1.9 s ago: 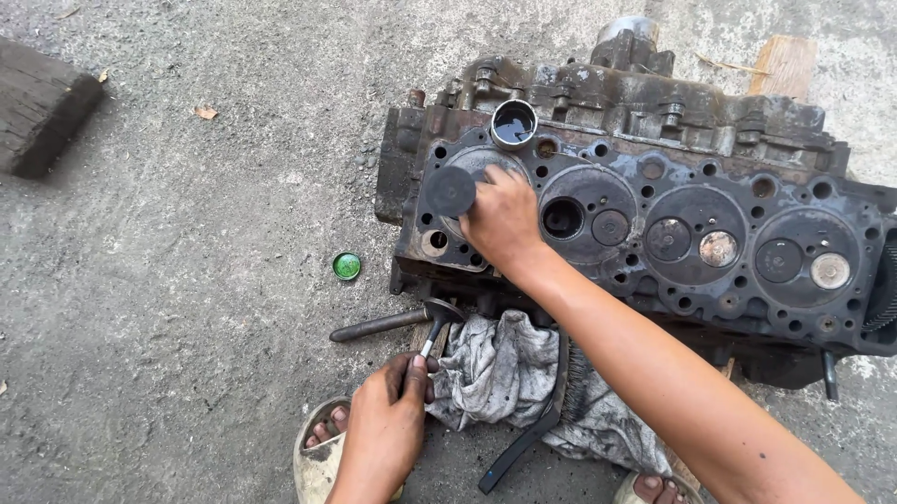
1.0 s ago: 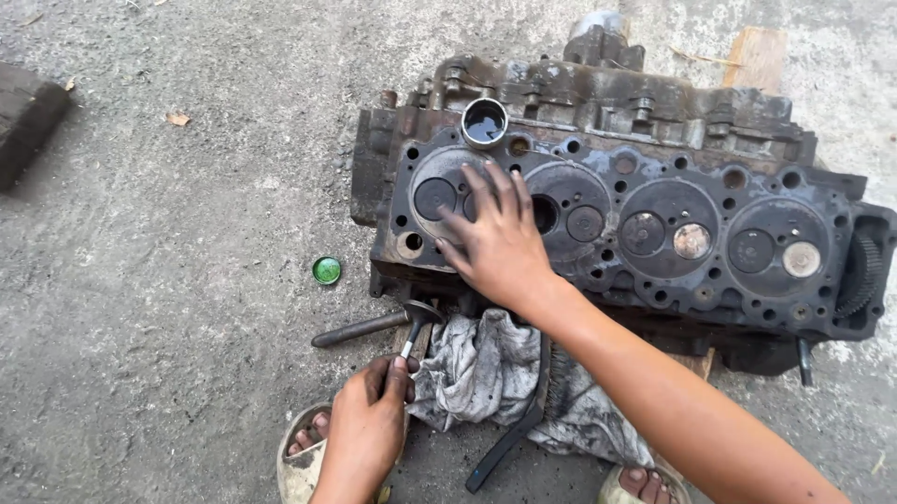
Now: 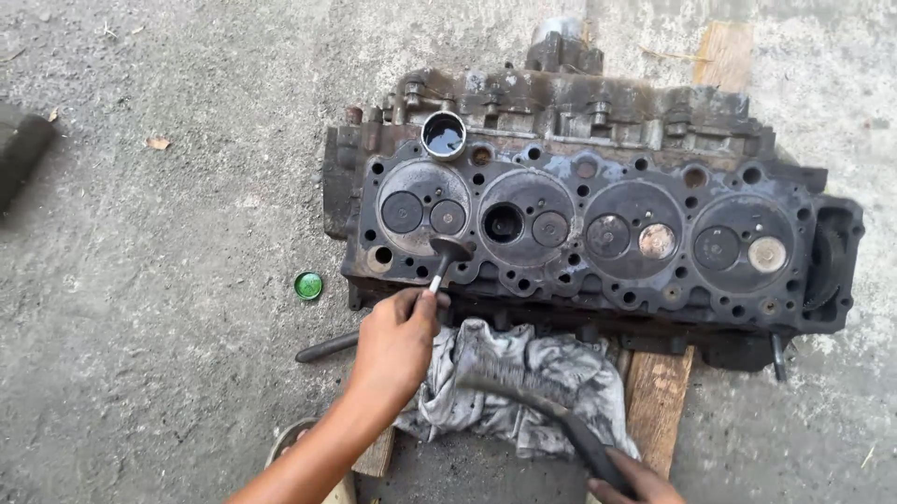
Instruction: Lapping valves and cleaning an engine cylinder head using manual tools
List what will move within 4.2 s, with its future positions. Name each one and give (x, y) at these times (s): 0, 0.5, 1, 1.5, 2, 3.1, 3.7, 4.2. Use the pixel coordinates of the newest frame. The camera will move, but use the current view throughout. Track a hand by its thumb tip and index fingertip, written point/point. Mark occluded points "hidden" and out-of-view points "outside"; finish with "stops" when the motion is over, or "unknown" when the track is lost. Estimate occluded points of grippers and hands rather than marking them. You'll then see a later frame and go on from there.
engine valve with shiny stem: (444, 262) (482, 291) (474, 272) (478, 264) (527, 255) (547, 253) (566, 262) (561, 256)
black-handled wire brush: (561, 414) (512, 281) (505, 260) (501, 248) (570, 243) (647, 297) (623, 335) (634, 358)
left hand: (427, 301)/(444, 316) (461, 293)/(485, 322) (460, 286)/(472, 317) (460, 273)/(474, 295) (502, 275)/(501, 295) (519, 299)/(510, 296) (537, 306)/(533, 305) (535, 294)/(531, 297)
right hand: (588, 490)/(593, 449) (545, 343)/(541, 355) (539, 316)/(540, 340) (535, 298)/(535, 332) (589, 285)/(568, 319) (648, 335)/(624, 371) (645, 364)/(621, 409) (642, 423)/(628, 402)

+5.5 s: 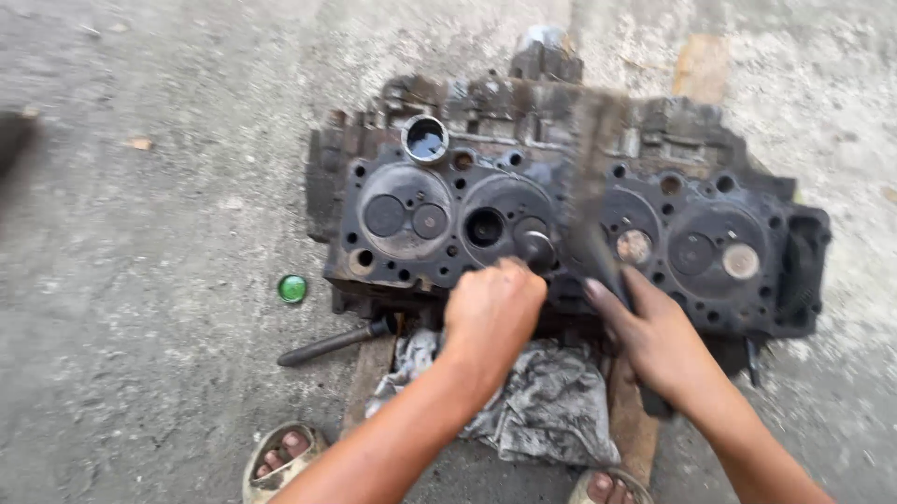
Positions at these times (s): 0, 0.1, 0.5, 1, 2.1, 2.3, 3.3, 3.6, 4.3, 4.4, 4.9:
engine valve with shiny stem: (533, 252) (530, 248) (549, 265) (548, 257) (536, 242) (528, 256) (543, 243) (529, 245) (525, 222) (515, 233) hidden
black-handled wire brush: (594, 245) (598, 276) (623, 306) (609, 304) (590, 316) (566, 275) (593, 237) (587, 297) (589, 282) (581, 274) (532, 274)
left hand: (508, 283)/(503, 287) (504, 289)/(500, 287) (529, 285)/(512, 304) (521, 270)/(511, 292) (517, 258)/(511, 286) (516, 259)/(508, 288) (527, 259)/(518, 277) (522, 254)/(518, 277) (514, 253)/(510, 272) (509, 240)/(503, 265) (494, 271)/(492, 290)
right hand: (597, 297)/(599, 306) (597, 326)/(604, 349) (619, 368)/(622, 356) (607, 367)/(616, 355) (597, 374)/(600, 370) (578, 331)/(603, 321) (611, 317)/(629, 280) (610, 367)/(620, 318) (623, 360)/(629, 311) (612, 347)/(621, 303) (579, 299)/(584, 263)

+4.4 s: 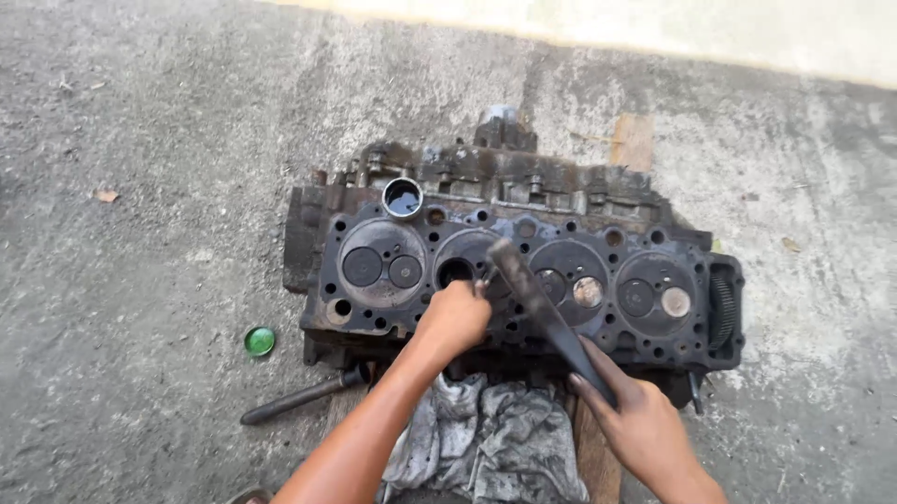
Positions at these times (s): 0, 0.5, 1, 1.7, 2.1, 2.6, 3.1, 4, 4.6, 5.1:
engine valve with shiny stem: (486, 280) hidden hidden (504, 293) (502, 291) (493, 298) (493, 295) (376, 294) (288, 323) (281, 315)
black-handled wire brush: (547, 316) (507, 319) (502, 320) (539, 275) (569, 357) (555, 348) (548, 324) outside outside hidden
stained grey rag: (488, 438) (488, 438) (488, 438) (488, 438) (488, 438) (488, 438) (488, 438) (468, 438) (664, 454) (669, 299)
left hand: (481, 287)/(476, 310) (465, 317)/(464, 336) (470, 314)/(460, 327) (493, 315)/(486, 329) (489, 309)/(483, 327) (488, 310)/(481, 327) (483, 307)/(476, 320) (362, 322)/(361, 353) (270, 358)/(280, 397) (256, 352)/(273, 388)
right hand: (579, 383)/(584, 342) (547, 340)/(548, 307) (555, 370)/(541, 337) (576, 362)/(579, 313) (619, 420)/(619, 375) (590, 412)/(591, 368) (577, 394)/(580, 348) (527, 480)/(536, 418) (846, 434)/(837, 434) (747, 218)/(788, 189)

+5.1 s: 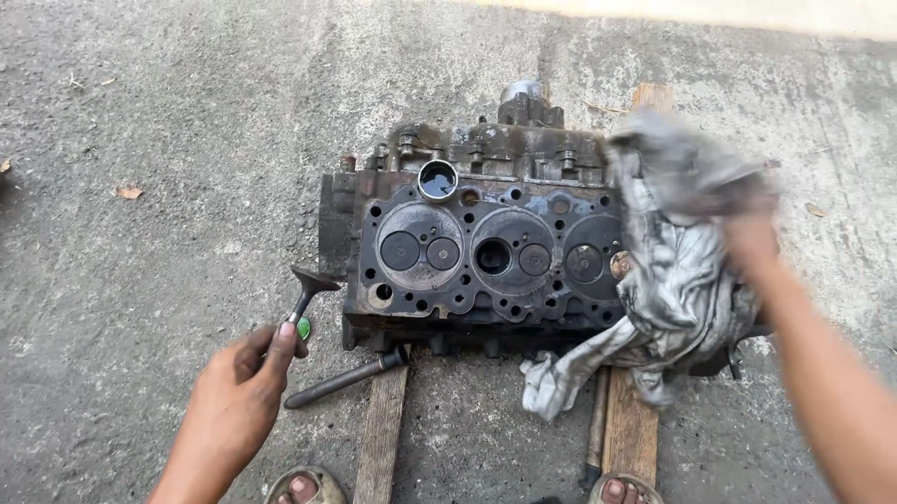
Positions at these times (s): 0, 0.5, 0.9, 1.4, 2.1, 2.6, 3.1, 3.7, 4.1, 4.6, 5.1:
engine valve with shiny stem: (307, 295) (326, 291) (329, 290) (302, 301) (298, 312) (292, 306) (284, 311) (275, 317) (278, 307) (335, 276) (338, 255)
stained grey rag: (673, 266) (576, 288) (636, 416) (665, 296) (501, 338) (675, 275) (513, 295) (598, 312) (649, 319) (621, 333) (652, 268)
left hand: (287, 332)/(304, 366) (308, 321)/(315, 357) (308, 322)/(316, 359) (285, 338)/(296, 372) (280, 346)/(292, 384) (273, 342)/(287, 378) (267, 349)/(282, 379) (256, 353)/(272, 386) (260, 344)/(276, 375) (313, 307)/(321, 343) (320, 295)/(332, 322)
right hand: (744, 188)/(781, 158) (570, 323)/(588, 348) (721, 331)/(715, 355) (711, 217)/(736, 212) (467, 399)/(462, 409) (762, 182)/(741, 180) (432, 320)/(408, 298) (630, 246)/(625, 228) (682, 243)/(686, 234) (670, 268)/(662, 261) (590, 226)/(576, 216)

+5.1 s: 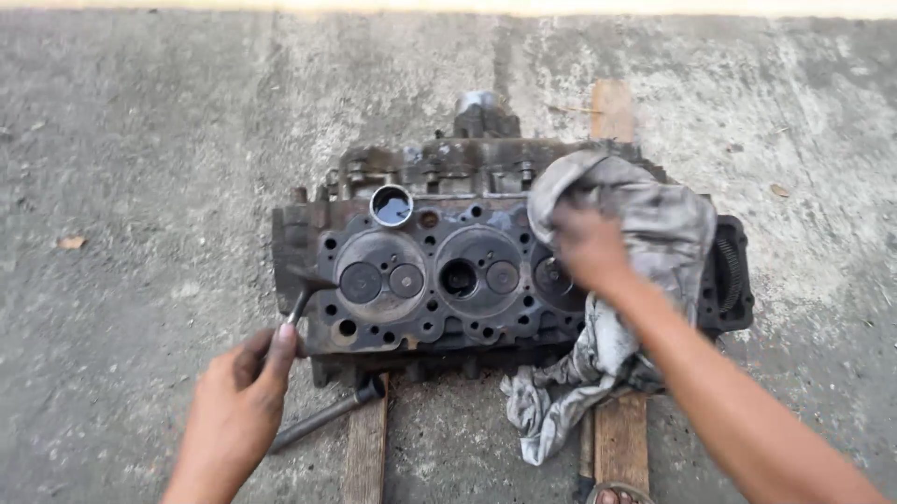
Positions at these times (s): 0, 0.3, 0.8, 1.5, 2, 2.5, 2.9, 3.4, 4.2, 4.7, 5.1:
engine valve with shiny stem: (306, 294) (310, 291) (280, 299) (319, 299) (407, 294) (397, 291) (374, 310) (338, 328) (341, 322) (363, 295) (304, 274)
stained grey rag: (638, 273) (503, 364) (459, 347) (481, 436) (468, 447) (472, 449) (511, 376) (518, 384) (504, 357) (478, 339) (419, 356)
left hand: (288, 340)/(306, 366) (297, 329)/(312, 362) (270, 338)/(290, 369) (306, 335)/(327, 364) (391, 330)/(393, 345) (381, 334)/(381, 341) (356, 352)/(365, 348) (324, 363)/(332, 380) (326, 362)/(337, 376) (348, 335)/(346, 334) (276, 307)/(265, 318)
right hand: (570, 235)/(555, 225) (451, 378)/(405, 369) (382, 373)/(350, 369) (432, 479)/(417, 474) (498, 415)/(498, 375) (516, 390)/(509, 371) (450, 300)/(464, 249) (494, 285)/(492, 253) (468, 309)/(480, 251) (464, 348)/(450, 305) (400, 347)/(409, 296)

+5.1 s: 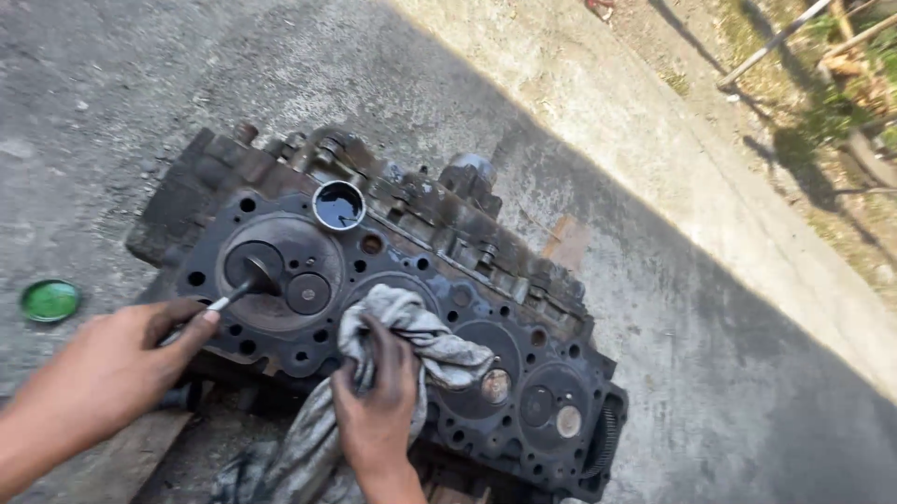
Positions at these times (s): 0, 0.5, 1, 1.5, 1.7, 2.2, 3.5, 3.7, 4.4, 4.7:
engine valve with shiny stem: (245, 287) (291, 295) (337, 306) (328, 310) (324, 313) (328, 316) (329, 306) (330, 303) (326, 308) (319, 310)
stained grey rag: (367, 385) (412, 378) (468, 383) (490, 391) (490, 390) (476, 378) (478, 387) (475, 393) (487, 406) (482, 395)
left hand: (208, 325)/(197, 334) (264, 332)/(258, 330) (318, 341)/(315, 347) (309, 345)/(305, 349) (306, 348)/(300, 351) (309, 349)/(301, 352) (309, 343)/(302, 345) (310, 342)/(316, 340) (302, 347)/(310, 345) (300, 353)/(307, 347)
right hand: (348, 372)/(362, 317) (391, 352)/(387, 297) (444, 334)/(432, 279) (494, 311)/(473, 289) (515, 283)/(505, 262) (463, 272)/(436, 248) (460, 288)/(454, 261) (454, 297)/(451, 280) (515, 284)/(512, 313) (476, 305)/(491, 310)

